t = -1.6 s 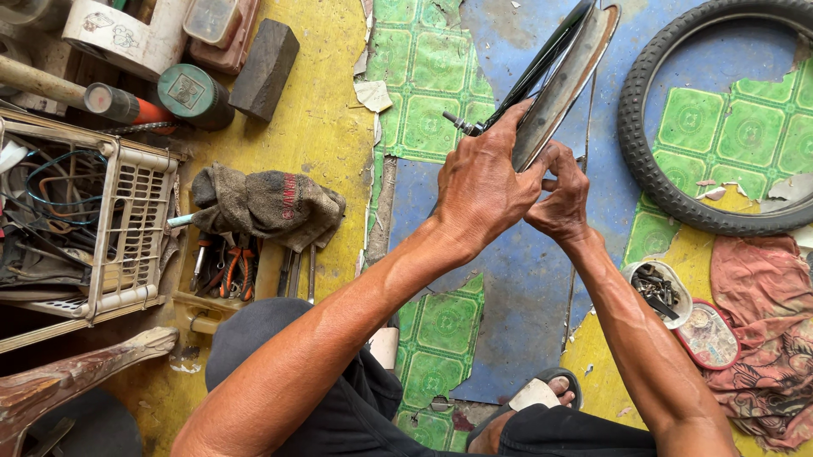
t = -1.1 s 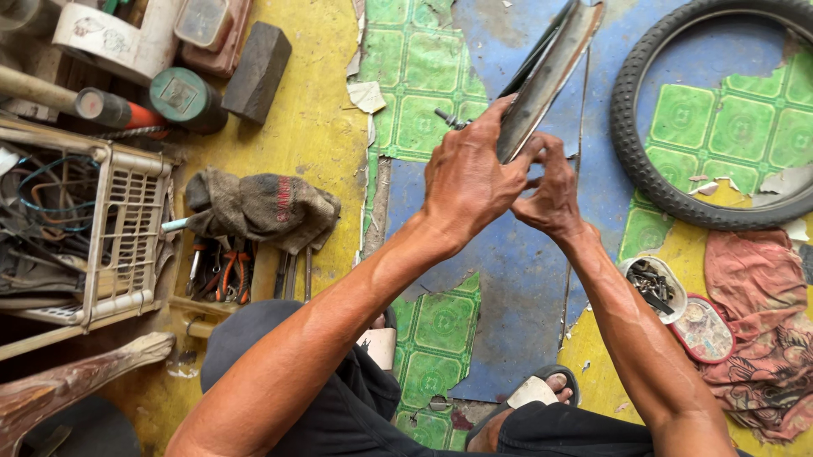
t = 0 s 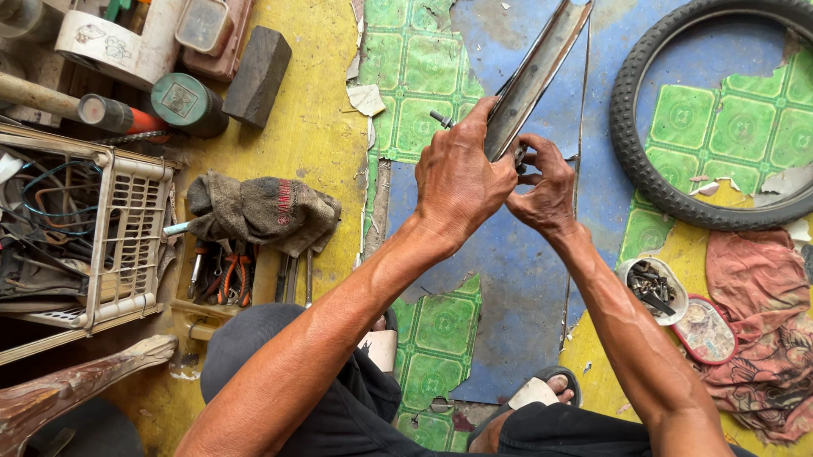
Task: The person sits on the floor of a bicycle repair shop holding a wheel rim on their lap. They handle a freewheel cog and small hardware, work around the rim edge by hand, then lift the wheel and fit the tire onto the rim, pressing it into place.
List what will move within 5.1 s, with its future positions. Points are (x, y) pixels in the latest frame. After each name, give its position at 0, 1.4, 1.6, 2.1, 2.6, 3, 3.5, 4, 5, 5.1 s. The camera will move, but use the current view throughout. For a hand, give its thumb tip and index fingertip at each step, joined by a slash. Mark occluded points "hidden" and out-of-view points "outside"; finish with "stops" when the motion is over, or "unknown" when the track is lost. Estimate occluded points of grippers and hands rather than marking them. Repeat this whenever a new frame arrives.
left hand: (506, 148)/(498, 98) (517, 138)/(496, 100) (518, 139)/(501, 106) (524, 138)/(506, 102) (517, 140)/(506, 101) (510, 149)/(506, 100) (509, 143)/(507, 104) (541, 118)/(510, 119) (574, 126)/(539, 135) (575, 123)/(538, 132)
right hand: (494, 176)/(518, 137) (524, 170)/(518, 135) (526, 164)/(516, 141) (531, 162)/(519, 150) (524, 169)/(525, 156) (528, 169)/(523, 154) (530, 165)/(517, 150) (528, 134)/(533, 141) (522, 138)/(522, 156) (523, 144)/(525, 161)

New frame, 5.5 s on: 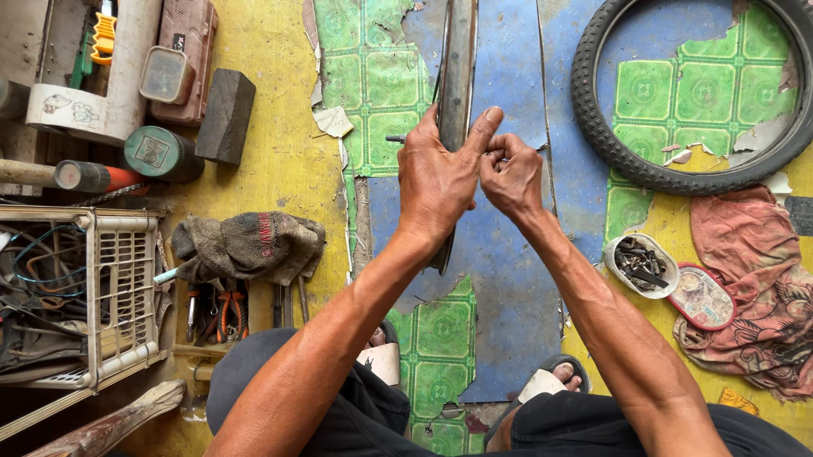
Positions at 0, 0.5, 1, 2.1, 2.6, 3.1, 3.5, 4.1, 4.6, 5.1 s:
spoked bicycle wheel rim: (453, 121) (440, 121) (439, 127) (464, 141) (464, 141) (462, 141) stops
left hand: (499, 114)/(472, 129) (485, 104)/(461, 121) (486, 123)/(464, 138) (502, 150)/(442, 58) (500, 148)/(440, 59) (500, 149)/(438, 58) (499, 145)/(436, 57) (500, 148)/(437, 56) (498, 150)/(440, 61) (500, 154)/(442, 64)
right hand: (486, 153)/(488, 150) (479, 157)/(488, 148) (471, 164)/(486, 153) (481, 185)/(490, 142) (481, 185)/(488, 142) (482, 183)/(487, 146) (480, 184)/(488, 139) (481, 183)/(488, 141) (479, 183)/(482, 144) (484, 172)/(480, 152)

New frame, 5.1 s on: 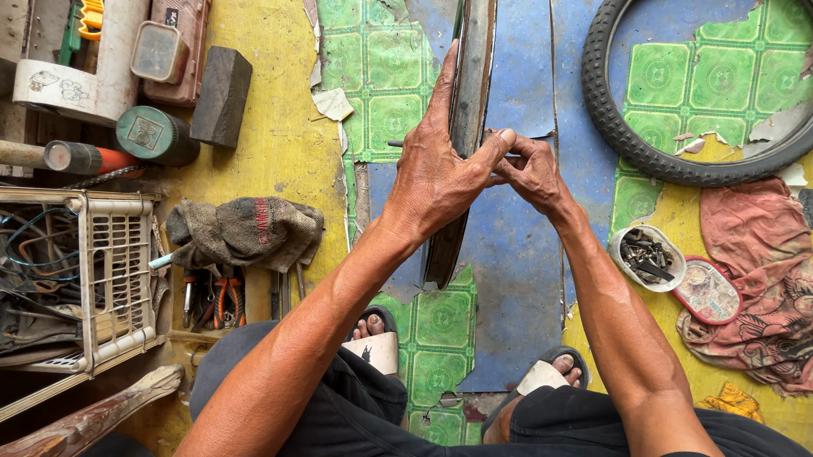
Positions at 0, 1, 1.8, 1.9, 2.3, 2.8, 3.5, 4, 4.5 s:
right hand: (489, 158)/(486, 137) (499, 136)/(486, 165) (500, 132)/(488, 166) (498, 131)/(487, 162) (497, 152)/(486, 132) (488, 170)/(483, 146) (493, 161)/(487, 159) (501, 145)/(488, 165) (501, 132)/(487, 173)

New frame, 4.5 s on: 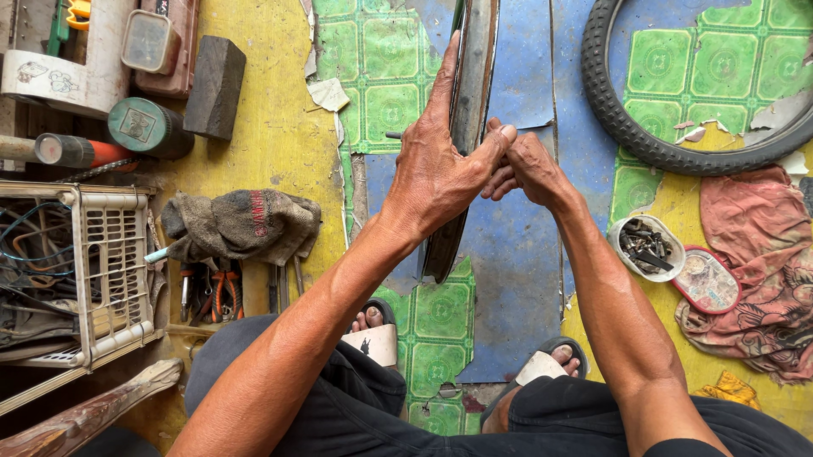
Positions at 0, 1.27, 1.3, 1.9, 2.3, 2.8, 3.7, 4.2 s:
right hand: (497, 122)/(483, 164) (490, 138)/(482, 135) (490, 139)/(482, 135) (497, 121)/(489, 152) (500, 115)/(487, 158) (490, 152)/(482, 153) (500, 121)/(485, 123) (507, 121)/(486, 147)

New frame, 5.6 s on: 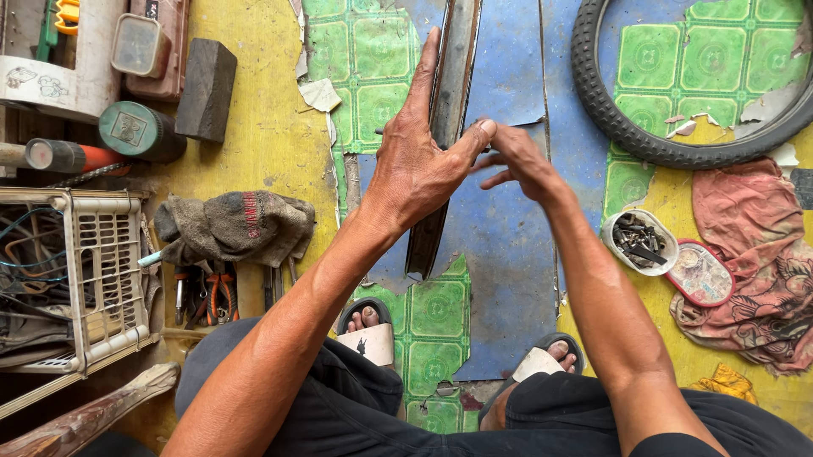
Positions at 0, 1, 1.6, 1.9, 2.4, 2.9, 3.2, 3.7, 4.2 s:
left hand: (485, 131)/(426, 29) (481, 124)/(410, 18) (481, 124)/(412, 18) (483, 126)/(413, 20) (480, 121)/(409, 16) (483, 126)/(416, 21) (482, 123)/(414, 16) (481, 119)/(412, 9) (484, 123)/(419, 15)
right hand: (489, 120)/(472, 142) (480, 120)/(465, 121) (489, 108)/(462, 134) (491, 111)/(470, 139) (475, 117)/(460, 143) (490, 114)/(470, 138) (483, 110)/(464, 162) (478, 140)/(464, 128) (480, 107)/(457, 149)

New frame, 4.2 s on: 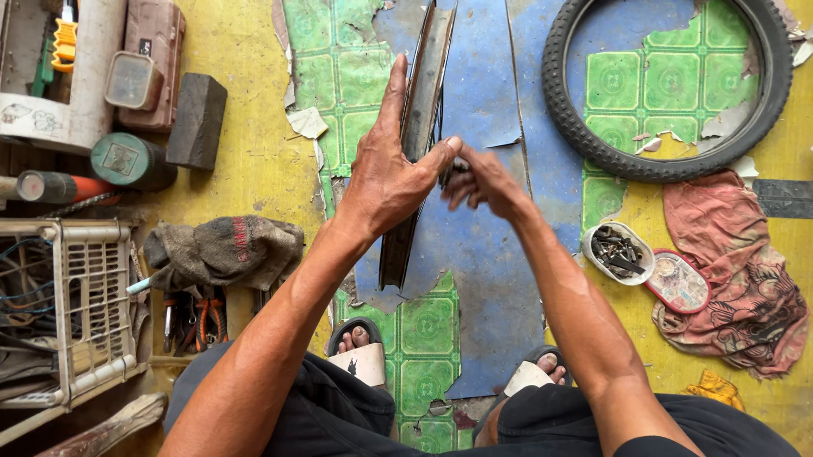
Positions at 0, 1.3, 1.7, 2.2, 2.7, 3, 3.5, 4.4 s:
spoked bicycle wheel rim: (417, 145) (401, 142) (401, 143) (401, 143) (399, 143) (409, 142) (417, 143) (411, 147)
metal freewheel cog: (448, 170) (436, 150) (436, 150) (435, 152) (432, 153) (454, 152) (460, 150) (451, 149)
left hand: (458, 147)/(394, 54) (432, 124)/(367, 41) (427, 130)/(369, 47) (425, 128)/(369, 47) (414, 127)/(366, 53) (427, 123)/(384, 36) (433, 114)/(397, 32) (424, 109)/(373, 23)
right hand: (457, 133)/(439, 171) (434, 161)/(441, 135) (430, 158)/(433, 150) (429, 172)/(437, 141) (425, 177)/(436, 128) (491, 125)/(508, 87) (688, 150)/(722, 136) (708, 260)/(750, 259)

